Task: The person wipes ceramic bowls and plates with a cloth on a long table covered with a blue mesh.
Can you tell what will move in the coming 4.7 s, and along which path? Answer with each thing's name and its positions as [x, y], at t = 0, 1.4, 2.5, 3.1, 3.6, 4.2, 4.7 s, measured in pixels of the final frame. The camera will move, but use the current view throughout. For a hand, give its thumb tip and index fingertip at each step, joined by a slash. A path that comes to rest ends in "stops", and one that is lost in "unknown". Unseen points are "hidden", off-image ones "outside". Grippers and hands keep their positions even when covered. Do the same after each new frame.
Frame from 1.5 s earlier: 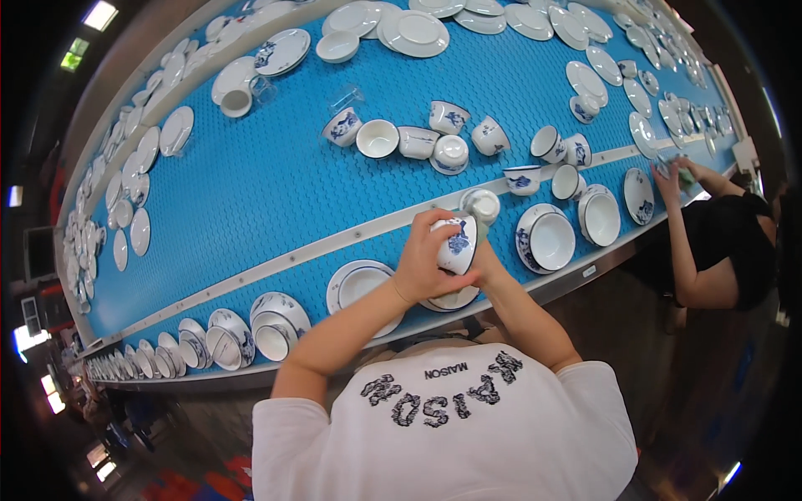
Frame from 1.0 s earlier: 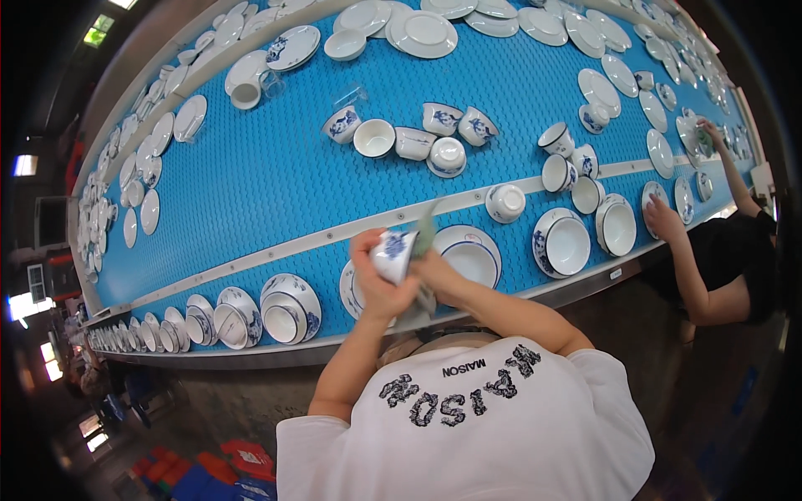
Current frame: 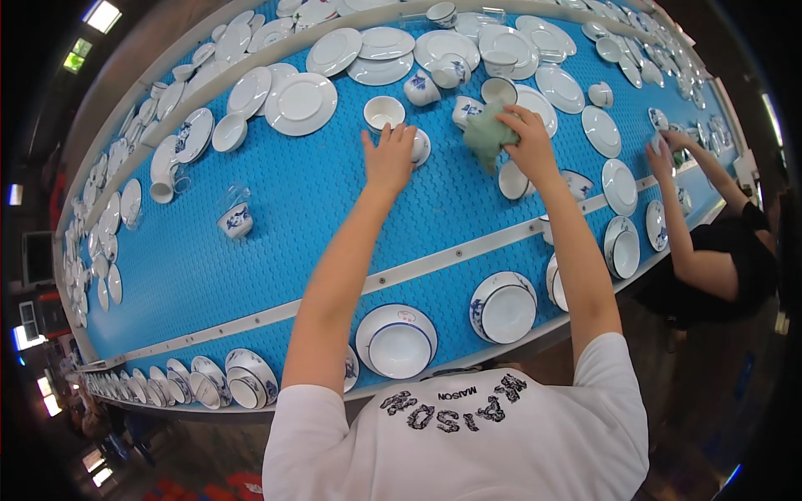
green cloth: [487, 135] [615, 177] [622, 241] [659, 217] [670, 250] [704, 193] [699, 220]
small blue-patterned bowl: [383, 114] [421, 94] [421, 94] [421, 94] [421, 94] [421, 94] hidden
small blue-patterned bowl: [499, 95] [525, 77] [525, 77] [525, 77] [525, 77] [525, 77] hidden
small blue-patterned bowl: hidden [531, 99] [584, 89] stops
small blue-patterned bowl: hidden [592, 141] [597, 206] [614, 263] stops
small blue-patterned bowl: hidden hidden [395, 309] [502, 232] [683, 203] [636, 194] [666, 202]
left hand: [413, 165]/[413, 134] [553, 151]/[548, 113] [634, 222]/[629, 195] [464, 246]/[444, 219] [694, 224]/[689, 189] [658, 187]/[644, 182] [636, 141]/[626, 121]
right hand: [507, 145]/[497, 121] [617, 154]/[608, 136] [622, 205]/[612, 198] [656, 225]/[658, 187] [668, 195]/[659, 190] [699, 194]/[704, 177] [692, 193]/[685, 187]

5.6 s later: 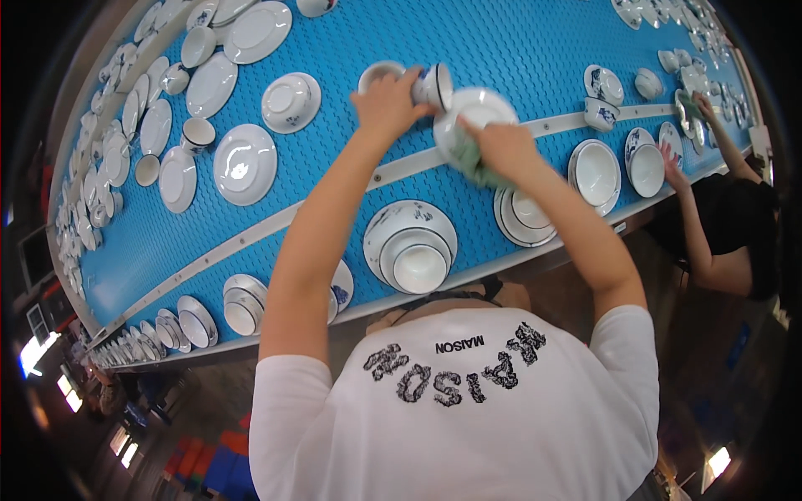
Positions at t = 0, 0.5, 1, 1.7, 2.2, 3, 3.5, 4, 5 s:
green cloth: [474, 159] [530, 187] [604, 216] [634, 130] [678, 111] [700, 165] [701, 167] [708, 155] [695, 146]
small blue-patterned bowl: [431, 88] [507, 136] [577, 172] [586, 173] stops
small blue-patterned bowl: [381, 78] [381, 78] [381, 78] [574, 123] [634, 106] [686, 155] [670, 154] stops
small blue-patterned bowl: hidden [665, 89] [665, 89] [665, 89] [665, 89] [619, 56] [671, 137] [688, 129] [642, 151]
small blue-patterned bowl: [600, 114] [600, 114] [600, 114] [600, 114] [600, 114] [600, 114] [600, 114] [600, 114] [670, 122]
left hand: [432, 117]/[418, 76] [539, 153]/[533, 107] [630, 150]/[620, 135] [630, 95]/[619, 105] [684, 130]/[668, 92] [651, 82]/[641, 49] [702, 142]/[702, 120] [720, 130]/[713, 116] [721, 126]/[715, 116]
right hand: [489, 143]/[466, 119] [521, 128]/[510, 114] [609, 157]/[596, 139] [635, 113]/[633, 101] [670, 112]/[674, 102] [699, 160]/[697, 148] [693, 130]/[686, 123] [704, 124]/[698, 116] [702, 119]/[695, 113]

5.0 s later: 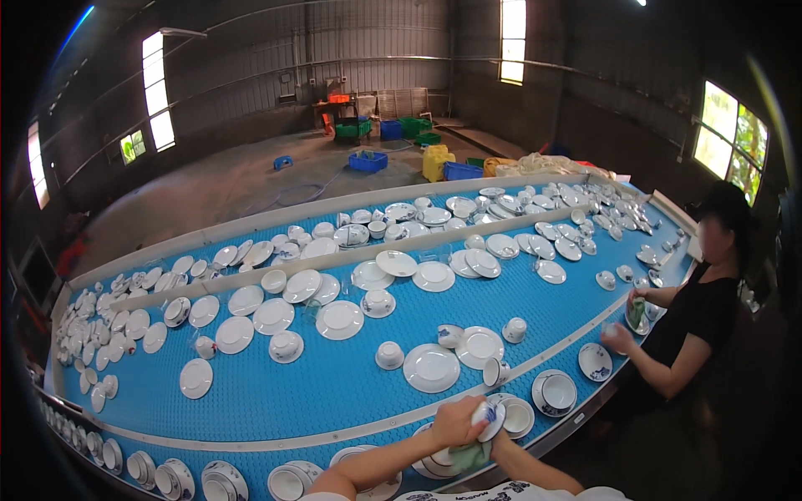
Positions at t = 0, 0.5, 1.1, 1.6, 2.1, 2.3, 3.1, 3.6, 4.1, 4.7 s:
green cloth: [469, 456] [528, 432] [590, 347] [593, 348] [610, 350] [624, 330] [634, 307] [646, 300] [654, 295] [651, 269]
small blue-patterned bowl: [300, 485] [252, 492] [252, 492] [252, 492] [252, 492] [252, 492] hidden hidden hidden hidden
small blue-patterned bowl: [487, 418] [551, 383] [569, 380] [569, 380] [569, 380] [569, 380] [569, 380] [569, 380] [569, 380] hidden
small blue-patterned bowl: [496, 372] [496, 372] [534, 343] [585, 357] [595, 332] [613, 339] [617, 334] stops
small blue-patterned bowl: [514, 329] [514, 329] [514, 329] [514, 329] [514, 329] [502, 334] [628, 321] [621, 296] [634, 309] [630, 317]
left hand: [483, 411]/[481, 396] [556, 402]/[541, 366] [547, 353]/[541, 338] [582, 326]/[590, 340] [567, 320]/[557, 300] [509, 338]/[493, 321] [621, 293]/[632, 302] [647, 289]/[631, 279] [619, 309]/[605, 298] [597, 316]/[581, 311]
right hand: [486, 405]/[477, 402] [539, 381]/[528, 377] [589, 348]/[590, 336] [584, 340]/[585, 336] [603, 326]/[596, 326] [625, 326]/[622, 322] [629, 307]/[627, 298] [635, 286]/[633, 283] [650, 295]/[646, 292] [653, 266]/[651, 253]

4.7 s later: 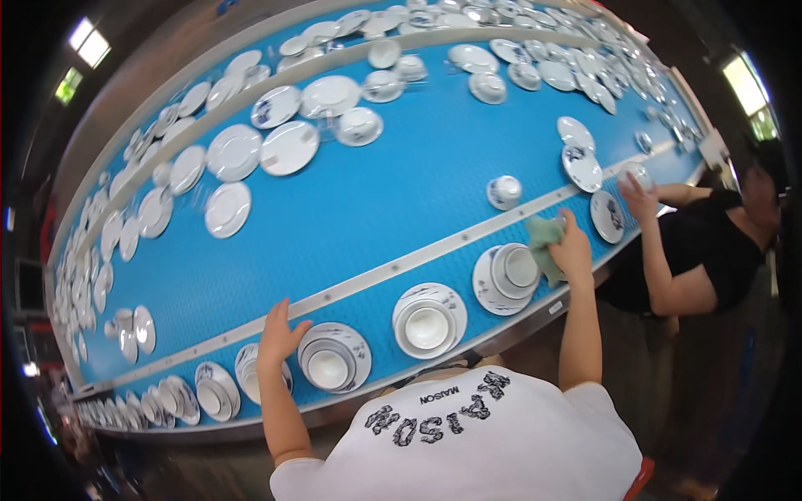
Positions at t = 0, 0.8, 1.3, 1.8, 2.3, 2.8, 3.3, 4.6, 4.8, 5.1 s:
green cloth: [545, 244] [568, 189] [567, 273] [629, 233] [672, 208] [641, 206] [651, 141] [663, 141] [681, 140] [679, 151]
small blue-patterned bowl: [504, 192] [449, 203] [552, 229] [598, 218] [590, 240] stops
small blue-patterned bowl: hidden hidden [665, 120] [665, 120] [665, 120] [665, 120] [665, 120] [657, 126] [652, 145] [672, 165]
left hand: [312, 322]/[291, 299] [445, 189]/[478, 196] [601, 216]/[585, 196] [651, 216]/[645, 189] [595, 234]/[574, 228] [634, 215]/[620, 196] [633, 203]/[616, 190] [656, 153]/[645, 147] [661, 145]/[655, 140] [689, 150]/[673, 148]
right hand: [552, 238]/[562, 207] [576, 183]/[560, 169] [562, 212]/[558, 215] [627, 212]/[621, 204] [672, 209]/[672, 198] [646, 211]/[643, 198] [654, 145]/[651, 137] [665, 146]/[661, 132] [685, 144]/[677, 128] [681, 160]/[680, 151]

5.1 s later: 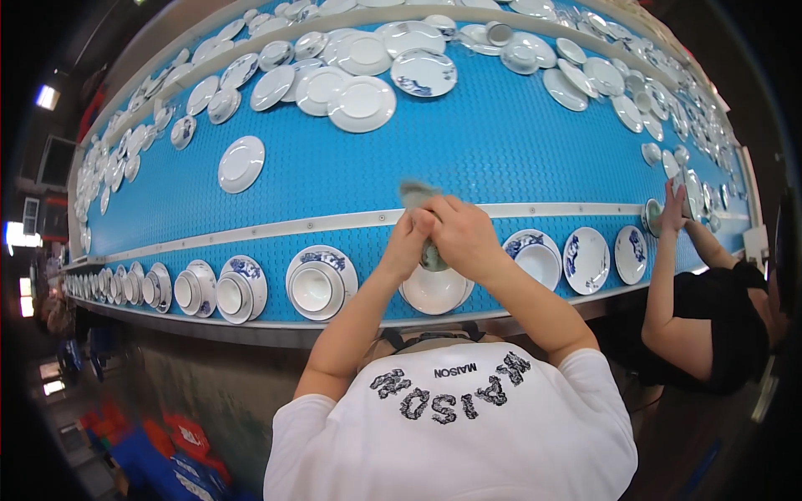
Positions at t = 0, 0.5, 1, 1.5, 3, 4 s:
green cloth: [424, 213] [489, 188] [568, 218] [576, 184] [624, 179] [678, 198]
small blue-patterned bowl: [426, 240] [468, 219] [443, 291] [443, 291] [443, 291] hidden
small blue-patterned bowl: [499, 34] [499, 34] [499, 34] [474, 34] [622, 163] [694, 197]
left hand: [426, 216]/[437, 205] [517, 229]/[481, 191] [477, 224]/[473, 190] [464, 35]/[470, 18] [625, 196]/[625, 173] [694, 207]/[685, 188]
right hand: [427, 235]/[424, 213] [485, 214]/[495, 196] [553, 225]/[551, 211] [576, 187]/[582, 173] [626, 176]/[620, 161] [673, 201]/[672, 190]

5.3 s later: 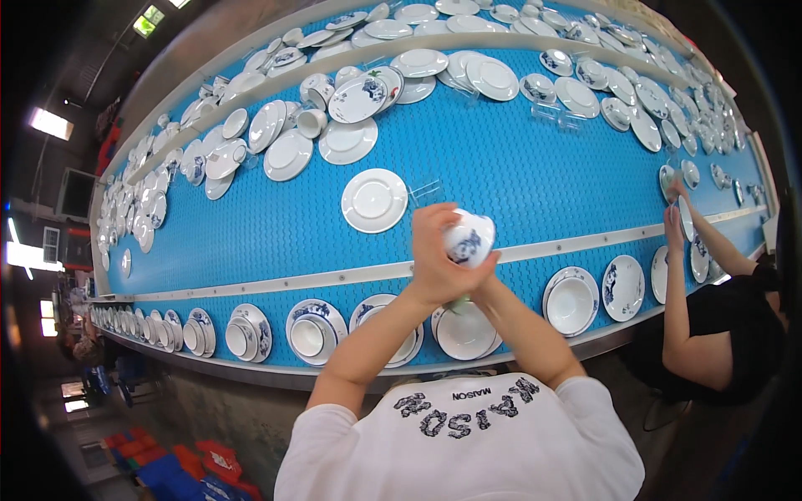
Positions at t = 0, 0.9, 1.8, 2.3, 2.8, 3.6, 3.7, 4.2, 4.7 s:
green cloth: [459, 302] [575, 307] [632, 295] [692, 252] [691, 286] [703, 245] [708, 247] [729, 233] [706, 148]
small blue-patterned bowl: [467, 238] [536, 324] [536, 324] [536, 324] [536, 324] [536, 324] [536, 324] hidden hidden
small blue-patterned bowl: [311, 123] [318, 93] [621, 297] [687, 248] [658, 291] [660, 294] [660, 294] [660, 294] hidden
left hand: [483, 247]/[445, 209] [325, 95]/[319, 94] [617, 259]/[619, 290] [694, 274]/[686, 237] [661, 281]/[659, 258] [466, 134]/[445, 108] [576, 159]/[571, 128] [702, 279]/[695, 248] [714, 233]/[710, 209]
right hand: [451, 234]/[451, 217] [597, 304]/[587, 287] [629, 284]/[638, 269] [686, 249]/[692, 236] [692, 277]/[683, 271] [713, 253]/[703, 234] [715, 252]/[708, 233] [733, 235]/[729, 222] [704, 145]/[703, 142]

